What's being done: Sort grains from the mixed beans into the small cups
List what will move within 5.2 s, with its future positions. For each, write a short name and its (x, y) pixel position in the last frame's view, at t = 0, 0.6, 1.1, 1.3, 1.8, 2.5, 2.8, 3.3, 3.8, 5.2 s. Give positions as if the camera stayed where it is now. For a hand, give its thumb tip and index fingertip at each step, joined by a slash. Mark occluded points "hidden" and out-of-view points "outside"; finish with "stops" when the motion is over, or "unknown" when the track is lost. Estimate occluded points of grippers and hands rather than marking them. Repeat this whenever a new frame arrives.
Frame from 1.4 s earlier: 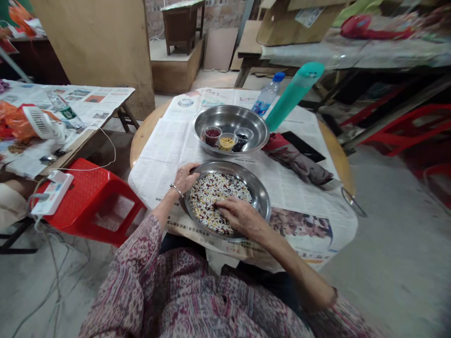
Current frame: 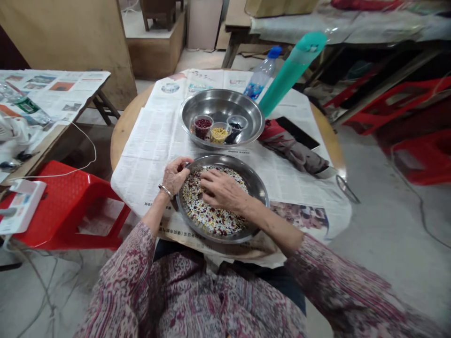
right hand: (204, 193)/(200, 192) (217, 208)/(211, 205) (210, 189)/(204, 184) (196, 196)/(188, 193) (215, 185)/(211, 182) (234, 210)/(228, 195) (218, 200)/(210, 195) (187, 195)/(182, 198) (225, 201)/(217, 197) (223, 212)/(216, 207)

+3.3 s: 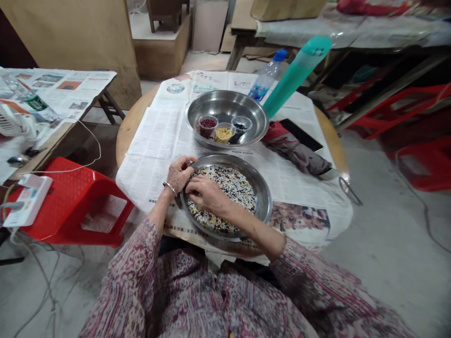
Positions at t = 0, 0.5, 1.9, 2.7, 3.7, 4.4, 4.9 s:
right hand: (192, 193)/(187, 196) (229, 200)/(221, 195) (227, 210)/(220, 205) (205, 221)/(199, 222) (207, 210)/(198, 212) (208, 195)/(203, 190) (193, 190)/(191, 189)

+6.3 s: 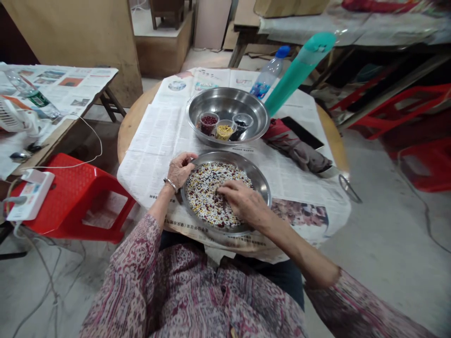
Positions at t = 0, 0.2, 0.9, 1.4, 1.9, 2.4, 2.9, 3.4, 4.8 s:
left hand: (192, 167)/(198, 159) (192, 166)/(198, 160) (193, 167)/(198, 159) (192, 166)/(197, 159) (192, 166)/(197, 159) (192, 165)/(196, 158) (215, 173)/(215, 164) (237, 201)/(238, 193) (218, 197)/(222, 202)
right hand: (228, 197)/(217, 196) (223, 181)/(214, 174) (227, 210)/(217, 211) (218, 188)/(211, 185) (225, 176)/(222, 176) (211, 200)/(203, 199) (243, 212)/(239, 207) (245, 212)/(239, 205) (247, 213)/(240, 205)

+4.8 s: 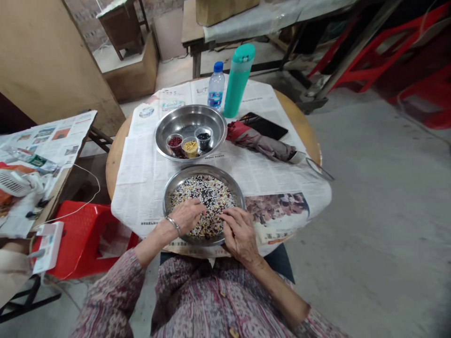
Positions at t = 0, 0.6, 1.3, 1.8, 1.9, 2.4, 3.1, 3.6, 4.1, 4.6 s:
left hand: (200, 213)/(205, 216) (200, 210)/(208, 198) (212, 225)/(219, 224) (206, 213)/(216, 212) (207, 209)/(214, 204) (213, 207)/(220, 210) (210, 206)/(217, 205) (184, 200)/(185, 198) (205, 196)/(213, 195) (209, 189)/(215, 189)

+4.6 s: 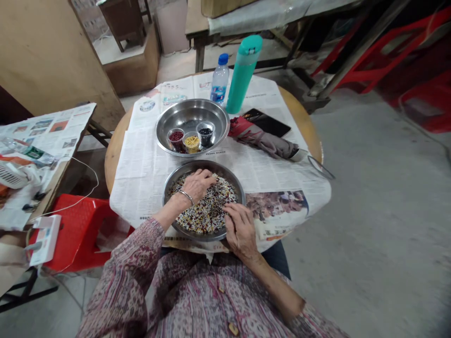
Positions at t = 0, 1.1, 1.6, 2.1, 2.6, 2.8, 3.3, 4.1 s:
left hand: (208, 184)/(215, 185) (215, 193)/(217, 183) (198, 210)/(199, 209) (221, 206)/(217, 192) (190, 218)/(195, 218) (190, 195)/(196, 192) (224, 214)/(229, 207) (169, 188)/(170, 181)
right hand: (227, 218)/(221, 209) (228, 218)/(221, 208) (227, 219)/(224, 215) (229, 219)/(223, 216) (228, 219)/(223, 215) (228, 219)/(223, 215) (231, 219)/(225, 215) (209, 226)/(209, 231)

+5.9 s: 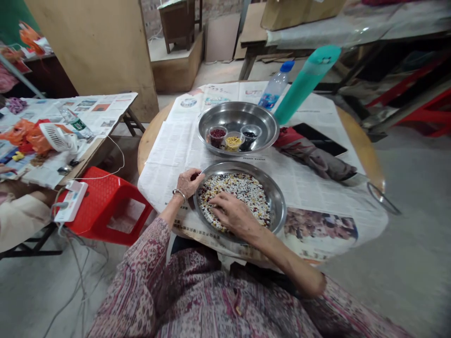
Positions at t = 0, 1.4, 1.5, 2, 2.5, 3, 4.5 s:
right hand: (212, 207)/(207, 205) (235, 189)/(232, 183) (227, 202)/(222, 197) (233, 188)/(225, 187) (204, 198)/(203, 195) (246, 193)/(243, 190) (225, 214)/(219, 204)

